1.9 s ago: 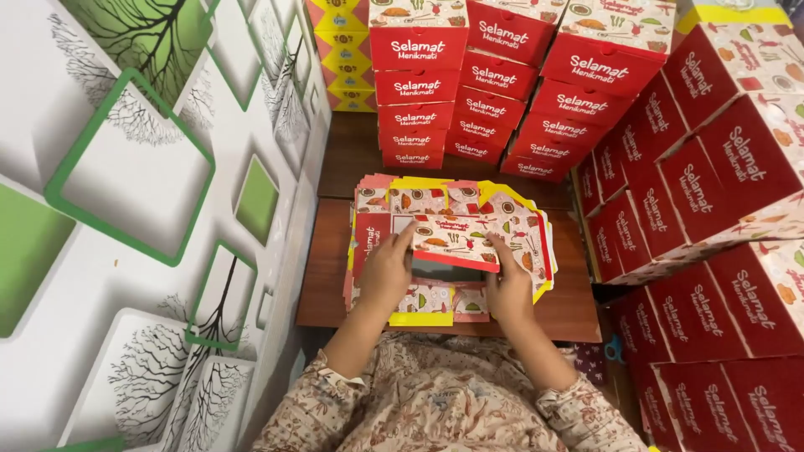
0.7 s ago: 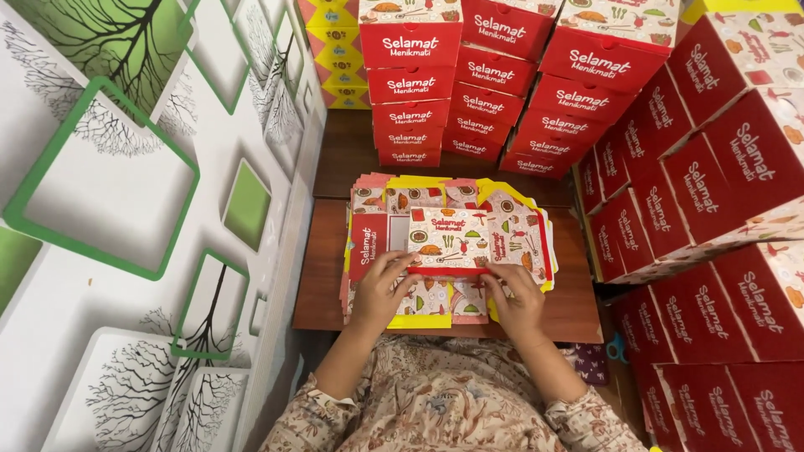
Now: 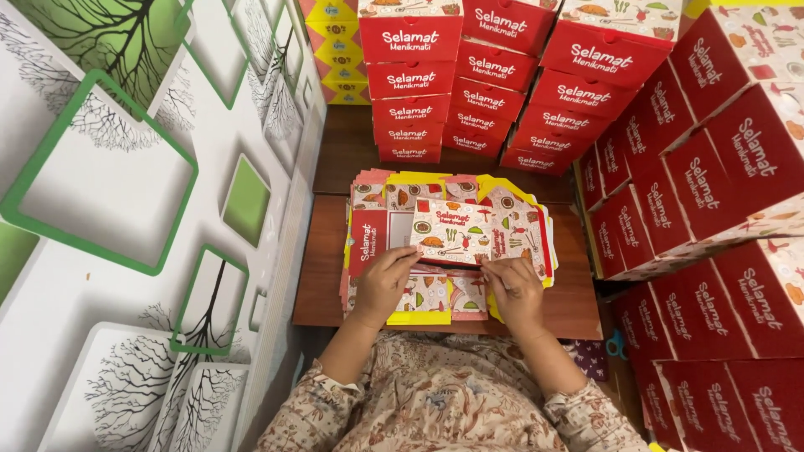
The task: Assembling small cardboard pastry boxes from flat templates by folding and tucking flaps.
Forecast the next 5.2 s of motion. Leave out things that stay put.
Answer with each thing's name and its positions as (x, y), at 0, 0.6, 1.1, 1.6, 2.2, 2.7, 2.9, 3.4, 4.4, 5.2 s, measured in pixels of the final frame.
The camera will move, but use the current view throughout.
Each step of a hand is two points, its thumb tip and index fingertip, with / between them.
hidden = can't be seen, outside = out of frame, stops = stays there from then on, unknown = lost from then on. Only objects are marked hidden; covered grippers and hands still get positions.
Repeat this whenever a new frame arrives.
red patterned pastry box: (451, 235) (452, 237) (503, 214) (482, 177) (480, 154) (477, 138) (476, 130) stops
stack of red pastry boxes: (579, 87) (579, 87) (579, 87) (579, 87) (579, 87) (579, 87) (579, 87) (579, 87) (593, 68) (595, 67)
left hand: (411, 265)/(420, 254) (412, 266)/(419, 257) (408, 267)/(408, 250) (407, 268)/(408, 251) (406, 268)/(408, 250) (407, 267)/(408, 250) stops
right hand: (485, 270)/(483, 267) (483, 275)/(479, 273) (541, 251)/(533, 251) (519, 199)/(514, 198) (512, 172)/(509, 170) (480, 181)/(484, 154) (465, 176)/(465, 154) (516, 161)/(529, 156) (522, 119)/(591, 154) (583, 137)/(588, 152)

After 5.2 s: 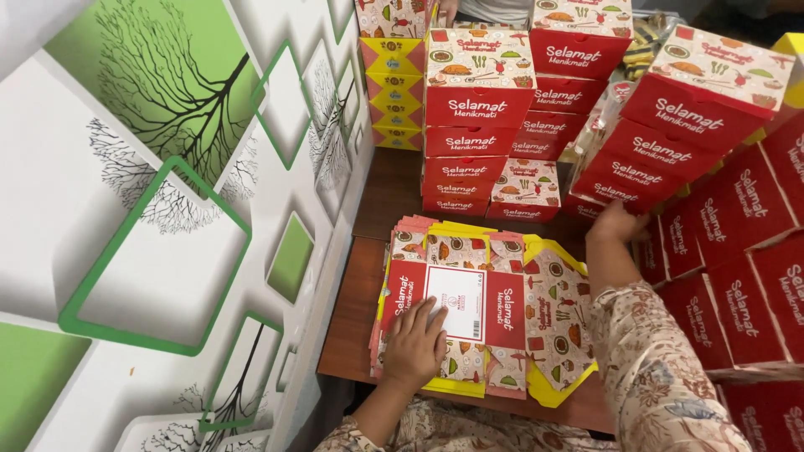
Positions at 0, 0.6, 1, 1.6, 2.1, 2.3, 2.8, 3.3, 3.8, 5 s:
red patterned pastry box: (485, 306) (485, 306) (485, 306) (485, 306) (491, 310) (492, 311) (492, 318) (510, 318) (513, 315) (504, 304)
stack of red pastry boxes: (663, 138) (654, 145) (649, 143) (653, 162) stops
left hand: (444, 332)/(445, 308) (446, 334)/(446, 309) (445, 335)/(448, 313) (444, 329)/(407, 292) (434, 328)/(408, 289) (422, 317)/(399, 283) (419, 321)/(390, 286) (398, 313)/(391, 299) (473, 329)/(462, 287) (484, 318)/(489, 283)
right hand: (644, 208)/(647, 222) (635, 232)/(642, 225) (607, 219)/(643, 221) (575, 341)/(603, 325) (583, 338)/(607, 325) (589, 336)/(603, 332) (601, 338)/(605, 333) (686, 332)/(698, 333) (573, 336)/(560, 297) (485, 322)/(516, 284)

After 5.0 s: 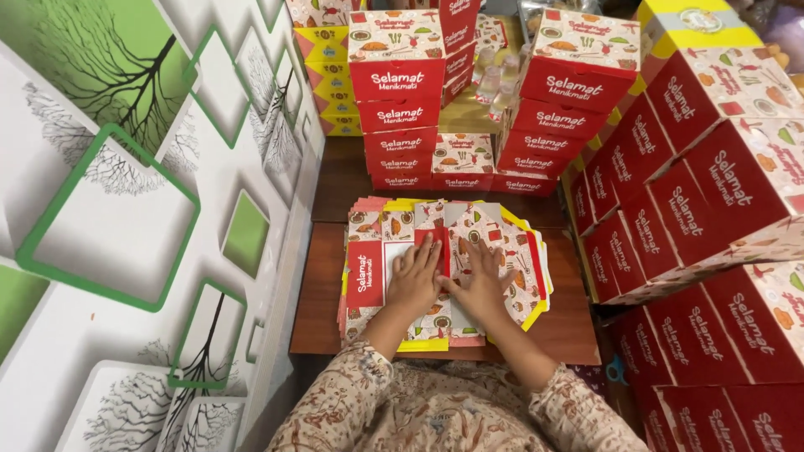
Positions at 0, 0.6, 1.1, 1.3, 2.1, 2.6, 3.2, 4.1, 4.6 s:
red patterned pastry box: (455, 261) (455, 265) (455, 267) (455, 267) (479, 266) (480, 265) (498, 257) (463, 262) (465, 262)
left hand: (437, 275)/(440, 244) (438, 275)/(442, 245) (439, 276)/(442, 248) (439, 275)/(442, 248) (450, 289)/(430, 238) (431, 258)/(405, 240) (482, 283)/(470, 255) (399, 329)/(424, 299) (432, 348)/(451, 301)
right hand: (438, 278)/(463, 241) (473, 262)/(474, 237) (462, 264)/(473, 242) (459, 260)/(477, 237) (565, 280)/(574, 258) (486, 306)/(488, 285) (487, 313)/(486, 300) (503, 293)/(505, 287) (499, 289)/(511, 288)

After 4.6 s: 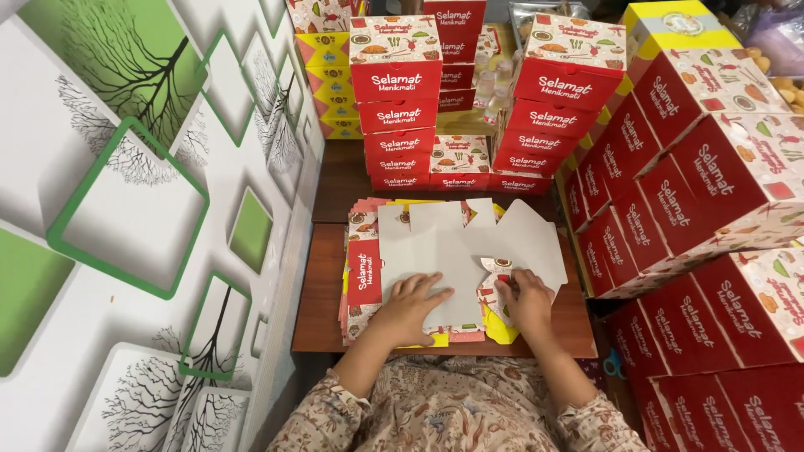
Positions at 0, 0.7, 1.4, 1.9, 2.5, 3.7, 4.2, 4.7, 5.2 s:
red patterned pastry box: (462, 257) (460, 252) (460, 244) (455, 242) (456, 242) (449, 243) (457, 239) (443, 256) (422, 252)
left hand: (432, 341)/(450, 295) (435, 302)/(447, 279) (438, 285)/(434, 260) (439, 287)/(435, 262) (438, 285)/(435, 265) (403, 293)/(407, 292) (436, 283)/(443, 277) (377, 247)/(386, 230) (451, 289)/(460, 271)
right hand: (496, 285)/(508, 283) (502, 283)/(508, 284) (484, 280)/(479, 278) (470, 280)/(464, 280) (487, 271)/(486, 270) (463, 273)/(465, 278) (460, 275)/(462, 280) (494, 268)/(498, 251) (472, 297)/(463, 286)

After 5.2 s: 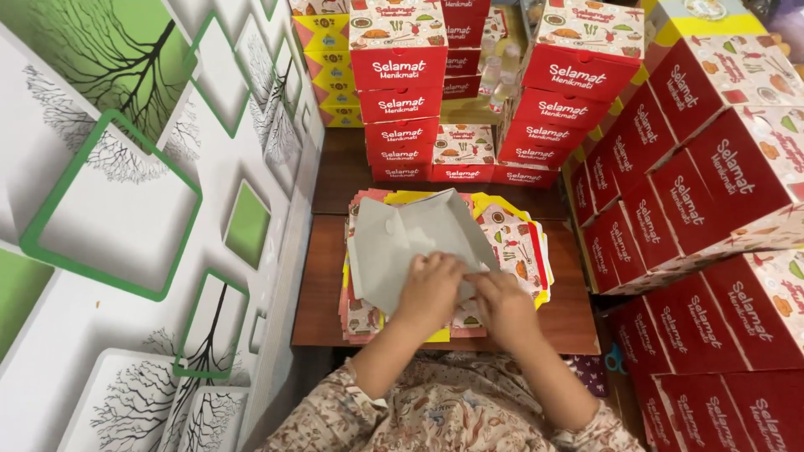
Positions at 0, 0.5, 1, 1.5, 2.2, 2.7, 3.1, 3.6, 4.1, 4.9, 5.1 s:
red patterned pastry box: (425, 246) (428, 248) (427, 233) (427, 235) (428, 232) (430, 230) (438, 229) (446, 242) (448, 250) (450, 238) (452, 250)
left hand: (454, 284)/(464, 266) (448, 302)/(459, 277) (431, 265)/(440, 254) (434, 272)/(448, 259) (406, 277)/(414, 276) (431, 267)/(436, 267) (440, 274)/(451, 266) (419, 263)/(392, 245) (431, 248)/(389, 213) (405, 208)/(376, 197) (405, 232)/(403, 226)
right hand: (476, 292)/(466, 281) (500, 273)/(498, 268) (508, 270)/(508, 270) (477, 264)/(473, 267) (462, 263)/(466, 260) (463, 267)/(459, 265) (454, 277)/(451, 260) (500, 247)/(502, 234) (490, 273)/(487, 253) (503, 204)/(515, 196) (505, 228)/(507, 220)

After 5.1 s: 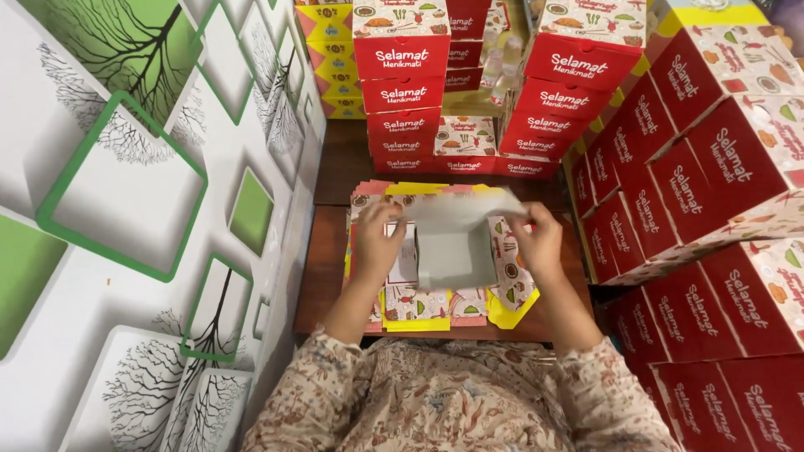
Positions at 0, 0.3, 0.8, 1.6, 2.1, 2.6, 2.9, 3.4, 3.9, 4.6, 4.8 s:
red patterned pastry box: (454, 241) (462, 253) (458, 256) (462, 255) (459, 256) (464, 243) (482, 155) (474, 142) (473, 135) stops
stack of red pastry boxes: (564, 90) (564, 90) (564, 90) (564, 90) (564, 90) (564, 90) (564, 90) (564, 90) (553, 71) (565, 77) (564, 75)
left hand: (407, 223)/(405, 216) (412, 270)/(427, 239) (424, 286)/(424, 240) (442, 296)/(432, 252) (426, 292)/(431, 279) (409, 263)/(405, 244) stops
right hand: (506, 220)/(508, 212) (505, 272)/(498, 235) (487, 286)/(488, 244) (483, 291)/(491, 251) (491, 291)/(492, 283) (500, 274)/(498, 273) (526, 190)/(521, 190) (506, 154)/(505, 152) (530, 146)/(532, 144) (531, 149)/(541, 122) (531, 149)/(541, 119)

